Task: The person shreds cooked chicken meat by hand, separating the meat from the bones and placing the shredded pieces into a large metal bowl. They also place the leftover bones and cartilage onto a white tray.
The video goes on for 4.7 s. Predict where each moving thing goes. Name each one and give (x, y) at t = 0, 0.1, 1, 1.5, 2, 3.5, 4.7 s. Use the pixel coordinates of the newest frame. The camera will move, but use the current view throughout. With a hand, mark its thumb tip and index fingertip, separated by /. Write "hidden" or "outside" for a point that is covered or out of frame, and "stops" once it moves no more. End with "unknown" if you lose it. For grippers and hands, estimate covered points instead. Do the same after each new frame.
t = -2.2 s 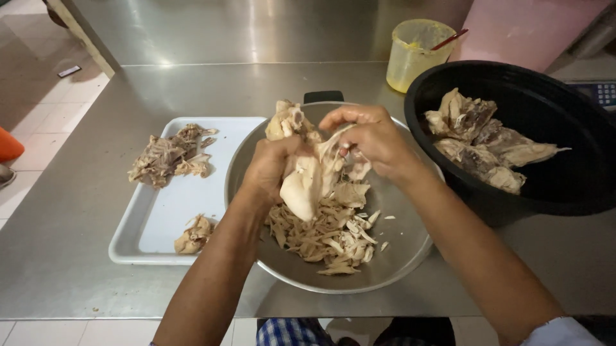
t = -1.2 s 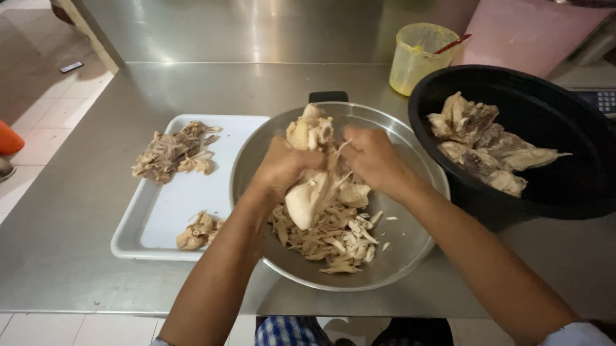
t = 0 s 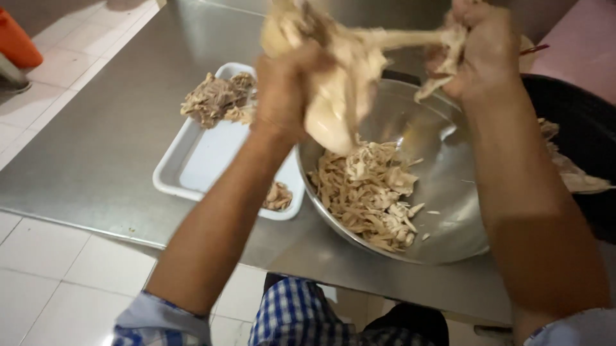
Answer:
large cooked chicken breast piece: (327, 72) (295, 58) (122, 92) (109, 81) (350, 73) (418, 137) (425, 142)
long strip of chicken skin: (438, 53) (405, 39) (219, 119) (260, 172) hidden hidden hidden
left hand: (329, 65)/(327, 43) (277, 40)/(274, 33) (137, 94)/(133, 76) (98, 78)/(108, 51) (356, 67)/(366, 65) (420, 136)/(424, 124) (430, 154)/(429, 103)
right hand: (455, 15)/(459, 17) outside/(422, 10) (264, 130)/(253, 136) (255, 147)/(225, 133) (347, 107)/(339, 103) (397, 171)/(411, 168) (405, 178)/(418, 174)

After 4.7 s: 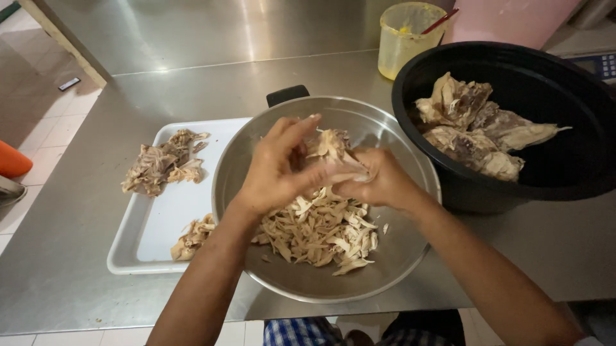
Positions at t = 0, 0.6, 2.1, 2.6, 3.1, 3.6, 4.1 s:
large cooked chicken breast piece: (335, 157) (341, 172) (331, 173) (337, 180) (332, 180) (333, 169) (333, 158)
left hand: (334, 171)/(319, 122) (316, 154)/(317, 147) (293, 159)/(302, 142) (319, 174)/(310, 170) (308, 168)/(304, 165) (297, 152)/(288, 155) (155, 165)/(166, 177)
right hand: (334, 194)/(346, 186) (336, 205)/(347, 193) (334, 206)/(354, 198) (332, 214)/(348, 203) (326, 216)/(339, 203) (325, 203)/(335, 192) (336, 191)/(340, 176)

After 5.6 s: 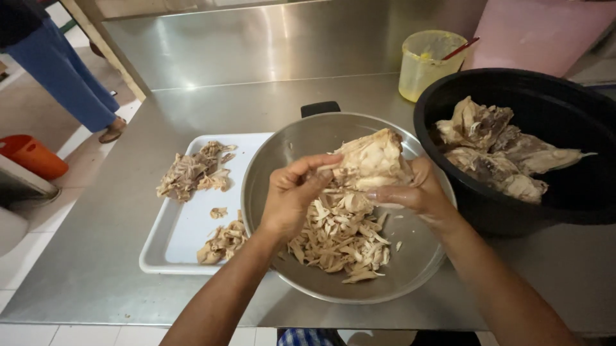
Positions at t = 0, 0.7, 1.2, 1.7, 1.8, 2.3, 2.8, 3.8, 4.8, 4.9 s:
large cooked chicken breast piece: (371, 163) (357, 177) (360, 175) (356, 179) (355, 180) (352, 175) (353, 175) (349, 183) stops
left hand: (334, 170)/(336, 150) (322, 164)/(323, 171) (330, 188)/(328, 163) (334, 177)/(333, 160) (326, 171)/(329, 166) (324, 167)/(323, 166) (338, 192)/(334, 170) (334, 189)/(326, 179) (316, 176)/(322, 174) (318, 174)/(326, 170)
right hand: (365, 198)/(366, 185) (352, 211)/(359, 193) (359, 211)/(360, 188) (348, 218)/(352, 201) (350, 219)/(354, 203) (345, 210)/(352, 198) (351, 208)/(358, 200) (345, 215)/(350, 204) (340, 219)/(344, 208) (343, 215)/(345, 208)

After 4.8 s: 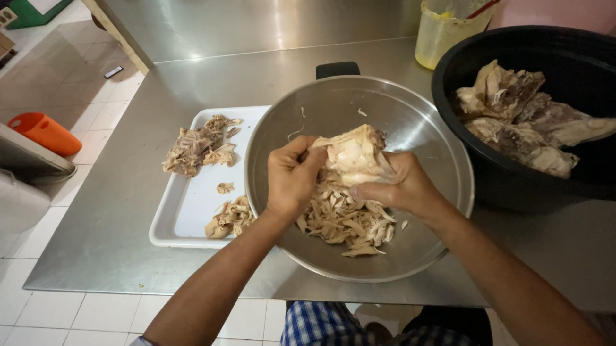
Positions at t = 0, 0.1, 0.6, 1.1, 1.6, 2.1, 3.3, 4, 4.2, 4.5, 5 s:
large cooked chicken breast piece: (353, 158) (355, 156) (352, 157) (345, 163) (344, 167) (341, 171) (342, 152) (350, 142) (353, 139) stops
left hand: (323, 151)/(329, 149) (325, 150)/(334, 145) (318, 144)/(313, 153) (322, 147)/(309, 158) (321, 145)/(316, 159) (322, 145)/(320, 163) (230, 180)/(226, 190) (315, 149)/(311, 126) (319, 144)/(315, 127) (316, 130)/(320, 133) (303, 131)/(293, 136)
right hand: (348, 197)/(353, 185) (351, 193)/(354, 186) (348, 192)/(353, 185) (346, 197)/(357, 194) (343, 205)/(362, 204) (340, 212)/(361, 212) (338, 191)/(340, 172) (346, 174)/(348, 153) (350, 172)/(353, 152) (357, 178)/(362, 161) (349, 179)/(356, 160)

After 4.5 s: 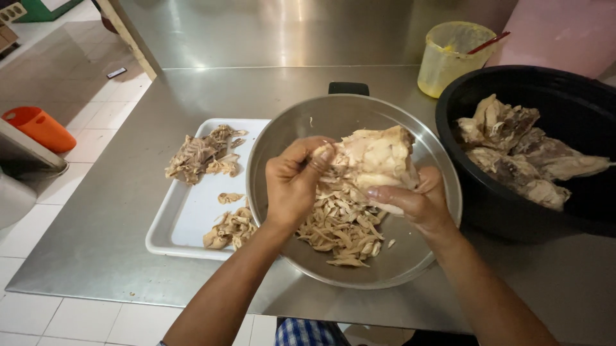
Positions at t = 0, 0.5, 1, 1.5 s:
large cooked chicken breast piece: (372, 161) (368, 162) (357, 168) (356, 168)
left hand: (330, 147)/(333, 151) (317, 148)/(307, 152) (319, 165)/(320, 175) (323, 146)/(324, 160)

